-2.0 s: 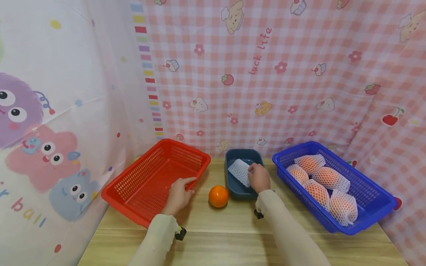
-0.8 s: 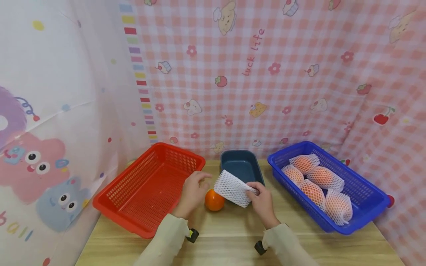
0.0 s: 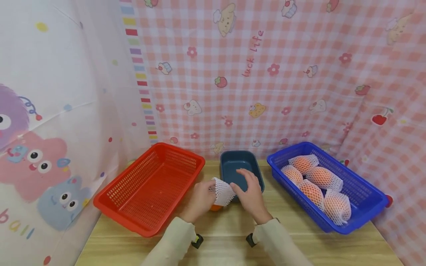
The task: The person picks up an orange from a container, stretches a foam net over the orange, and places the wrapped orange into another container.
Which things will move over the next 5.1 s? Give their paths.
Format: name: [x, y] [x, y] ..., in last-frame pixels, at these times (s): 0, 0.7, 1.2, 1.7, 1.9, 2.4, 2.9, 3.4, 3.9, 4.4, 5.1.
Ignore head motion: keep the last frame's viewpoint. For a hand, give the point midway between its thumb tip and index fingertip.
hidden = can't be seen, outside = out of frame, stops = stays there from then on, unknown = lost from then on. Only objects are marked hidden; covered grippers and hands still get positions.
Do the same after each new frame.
orange: [216, 205] [216, 205] [216, 205] [216, 205] [216, 205] [216, 205] [215, 199] [216, 198] [214, 186] [232, 194] [230, 200]
white foam net: [224, 192] [222, 188] [225, 193] [226, 192] [226, 193] [230, 196] [235, 197] [237, 200] [236, 201] [239, 205] [236, 197]
left hand: [215, 188] [221, 188] [222, 191] [225, 188] [225, 187] [217, 185] [217, 186] [218, 194] [215, 179] [230, 187] [229, 193]
right hand: [230, 176] [217, 179] [232, 185] [226, 185] [225, 187] [228, 192] [234, 193] stops

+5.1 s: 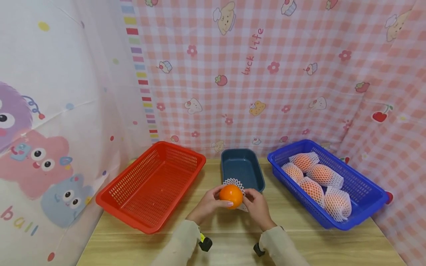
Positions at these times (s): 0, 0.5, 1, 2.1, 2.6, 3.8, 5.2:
orange: [231, 197] [222, 191] [219, 188] [215, 186] [217, 188] [216, 197] [225, 199]
white foam net: [237, 194] [230, 194] [225, 187] [218, 183] [217, 185] [216, 197] [224, 198]
left hand: [230, 191] [218, 182] [220, 183] [213, 181] [215, 182] [216, 186] [192, 184]
right hand: [238, 191] [234, 190] [227, 185] [218, 192] [221, 186] [216, 194] [222, 197]

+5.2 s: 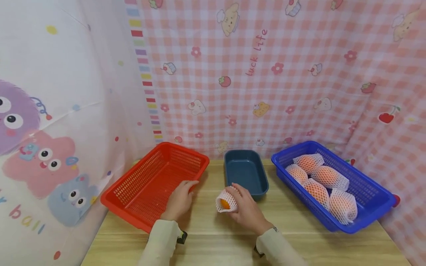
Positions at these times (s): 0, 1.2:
orange: [228, 200] [296, 157]
white foam net: [228, 199] [294, 156]
right hand: [225, 198] [291, 155]

